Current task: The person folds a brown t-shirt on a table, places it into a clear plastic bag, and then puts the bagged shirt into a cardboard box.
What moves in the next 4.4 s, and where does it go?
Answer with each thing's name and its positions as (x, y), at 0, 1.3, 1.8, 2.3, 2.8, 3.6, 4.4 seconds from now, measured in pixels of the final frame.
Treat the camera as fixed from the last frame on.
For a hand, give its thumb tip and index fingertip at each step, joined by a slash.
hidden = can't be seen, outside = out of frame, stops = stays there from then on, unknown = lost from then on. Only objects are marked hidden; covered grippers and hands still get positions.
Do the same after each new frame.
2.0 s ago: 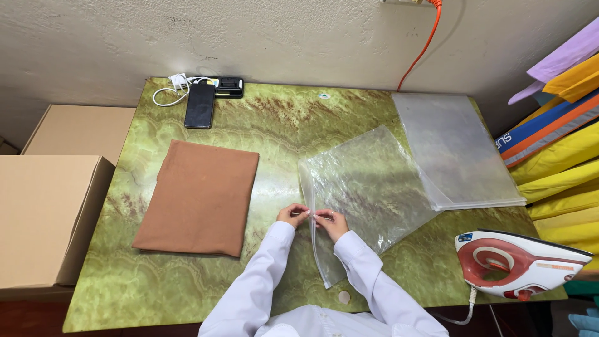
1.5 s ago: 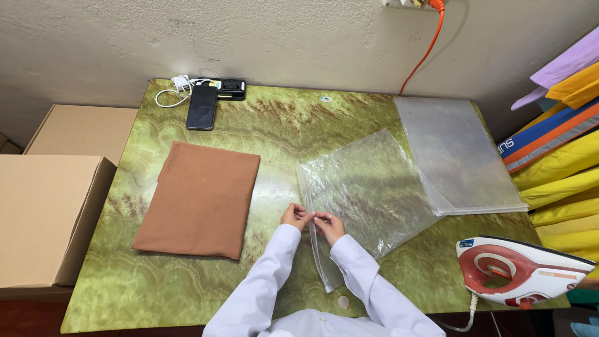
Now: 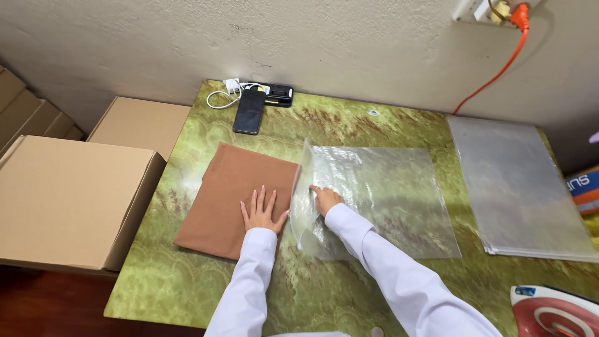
folded brown t-shirt: (240, 200) (235, 208) (240, 213) (243, 209) (258, 199) (259, 197) (273, 199)
clear plastic zip bag: (376, 201) (378, 194) (378, 187) (373, 194) (383, 196) (378, 197) (378, 184)
left hand: (287, 212)/(275, 193) (283, 222)/(272, 200) (285, 233)/(277, 210) (292, 223)/(284, 205) (280, 191)/(278, 181) (271, 239)/(270, 243) (305, 228)/(302, 234)
right hand: (318, 198)/(309, 187) (316, 200)/(298, 176) (321, 205)/(311, 197) (307, 216)/(301, 205) (315, 250)/(318, 228) (316, 254)/(319, 241) (323, 252)/(334, 239)

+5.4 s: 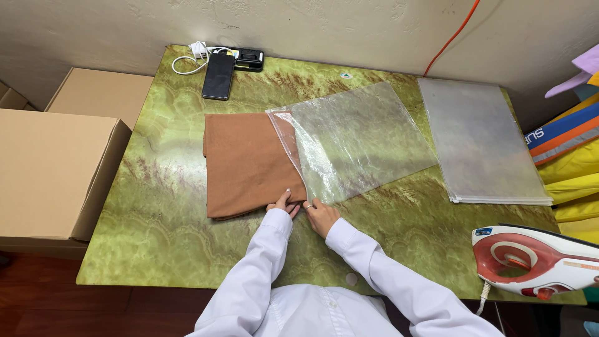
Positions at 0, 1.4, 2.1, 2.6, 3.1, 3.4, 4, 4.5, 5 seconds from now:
folded brown t-shirt: (253, 163) (256, 163) (259, 163) (270, 162) (278, 163) (281, 163) (284, 164) (287, 172) (319, 213)
clear plastic zip bag: (355, 140) (352, 138) (352, 136) (354, 137) (355, 136) (355, 135) (356, 133) (348, 133) (329, 133)
left hand: (292, 190)/(279, 201) (288, 183)/(289, 193) (293, 184)/(291, 195) (303, 180)/(305, 187) (301, 184)/(305, 189) (315, 184)/(319, 190) (286, 140)/(283, 144) (283, 139)/(280, 138) (273, 189)/(270, 190)
right hand: (308, 212)/(310, 211) (317, 202)/(318, 206) (326, 198)/(320, 199) (310, 197)/(313, 201) (315, 198)/(318, 202) (322, 196)/(325, 198) (309, 184)/(325, 184) (320, 195)/(329, 190) (371, 210)/(374, 206)

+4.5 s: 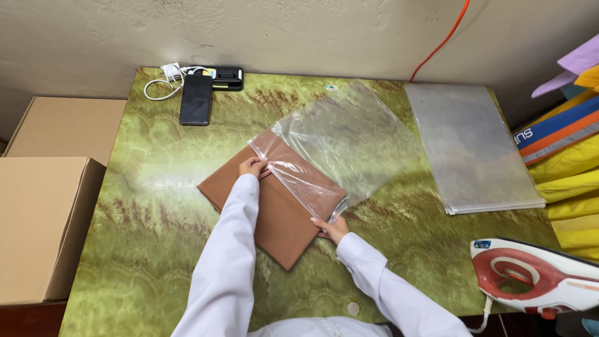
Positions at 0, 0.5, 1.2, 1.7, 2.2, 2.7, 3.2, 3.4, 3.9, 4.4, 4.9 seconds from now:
folded brown t-shirt: (274, 198) (310, 240) (307, 261) (308, 265) (308, 265) (308, 249) (312, 214) (312, 215) (313, 209) (304, 192) (293, 164)
clear plastic zip bag: (334, 152) (315, 153) (307, 168) (300, 183) (302, 196) (305, 185) (300, 159) (300, 160) (300, 155) (292, 156) (288, 156)
left hand: (267, 161)/(264, 159) (260, 218)/(258, 219) (242, 245)/(240, 243) (238, 273)/(237, 270) (239, 294)/(239, 290) (247, 260)/(242, 255) (269, 242)/(263, 247) (271, 236)/(267, 235) (266, 230)/(265, 233) (265, 234)/(269, 237) (264, 234)/(271, 232)
right hand: (310, 221)/(320, 212) (363, 229)/(367, 224) (371, 245)/(368, 244) (374, 255)/(369, 255) (379, 272)/(374, 272) (363, 267)/(365, 260) (372, 243)/(364, 246) (355, 242)/(348, 243) (317, 232)/(316, 233) (315, 209)/(313, 210) (302, 179)/(306, 183)

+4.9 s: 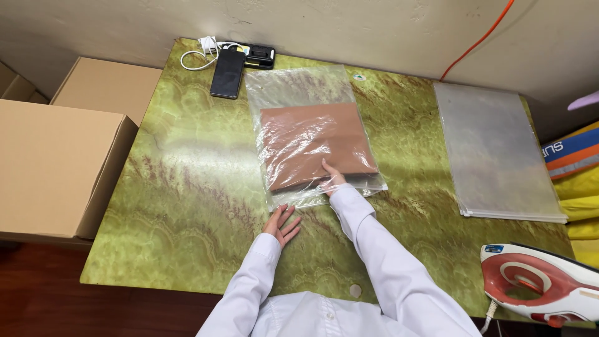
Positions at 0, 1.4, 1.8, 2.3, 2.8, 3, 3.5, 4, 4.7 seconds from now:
folded brown t-shirt: (314, 146) (318, 142) (318, 121) (321, 100) stops
left hand: (280, 206)/(287, 206) (324, 180)/(326, 167) (325, 149)/(326, 144) (287, 115)/(308, 108) (318, 165)/(317, 157) (314, 173)/(317, 176) (368, 201)/(371, 214) (363, 209)/(358, 218) (362, 212)/(359, 219)
right hand: (323, 161)/(325, 166) (373, 197)/(376, 196) (375, 197)/(377, 195) (370, 197)/(372, 197) (375, 194)/(374, 199) (373, 195)/(372, 202) (365, 203)/(366, 205) (360, 205)/(355, 208) (360, 195)/(357, 203)

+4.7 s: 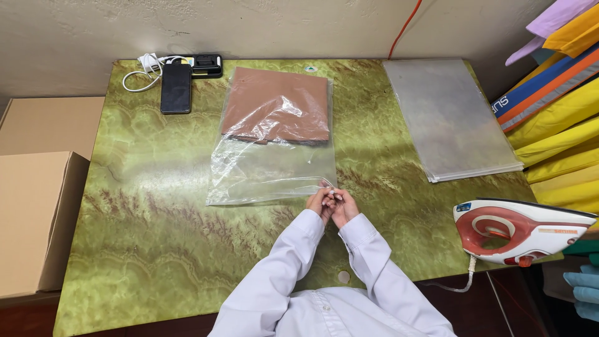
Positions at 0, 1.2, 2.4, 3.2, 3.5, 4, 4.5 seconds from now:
left hand: (340, 204)/(339, 211) (337, 200)/(337, 210) (329, 196)/(330, 203) (324, 193)/(328, 203) (321, 192)/(325, 200) (315, 190)/(320, 196) (251, 188)/(255, 194)
right hand: (335, 188)/(333, 196) (335, 191)/(338, 201) (334, 197)/(332, 204) (333, 192)/(334, 201) (336, 191)/(338, 201) (336, 188)/(340, 200) (351, 184)/(357, 196)

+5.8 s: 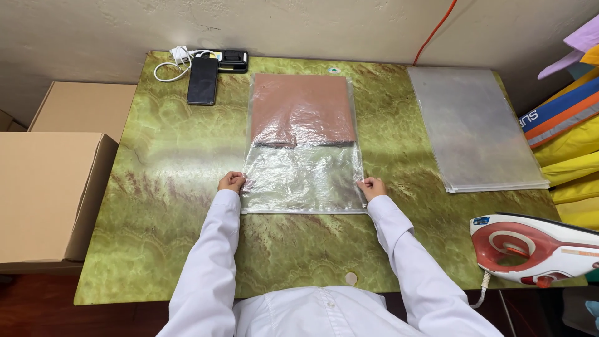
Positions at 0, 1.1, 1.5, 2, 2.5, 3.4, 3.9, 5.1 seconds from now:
folded brown t-shirt: (302, 110) (300, 140) (300, 142) (307, 116) (300, 153) (299, 162) (301, 171) (301, 176)
clear plastic zip bag: (302, 142) (304, 177) (302, 180) (307, 133) (301, 157) (300, 166) (302, 172) (301, 178)
left hand: (242, 178)/(240, 175) (252, 180)/(251, 181) (250, 180)/(250, 183) (241, 108)/(240, 110) (238, 193)/(237, 191) (242, 179)/(242, 182) (241, 188)/(241, 191) (299, 168)/(294, 152)
right hand: (358, 183)/(363, 183) (360, 174)/(361, 174) (358, 184)/(360, 183) (380, 120)/(381, 121) (366, 192)/(367, 194) (358, 191)/(361, 193) (362, 200)/(367, 204) (310, 176)/(318, 156)

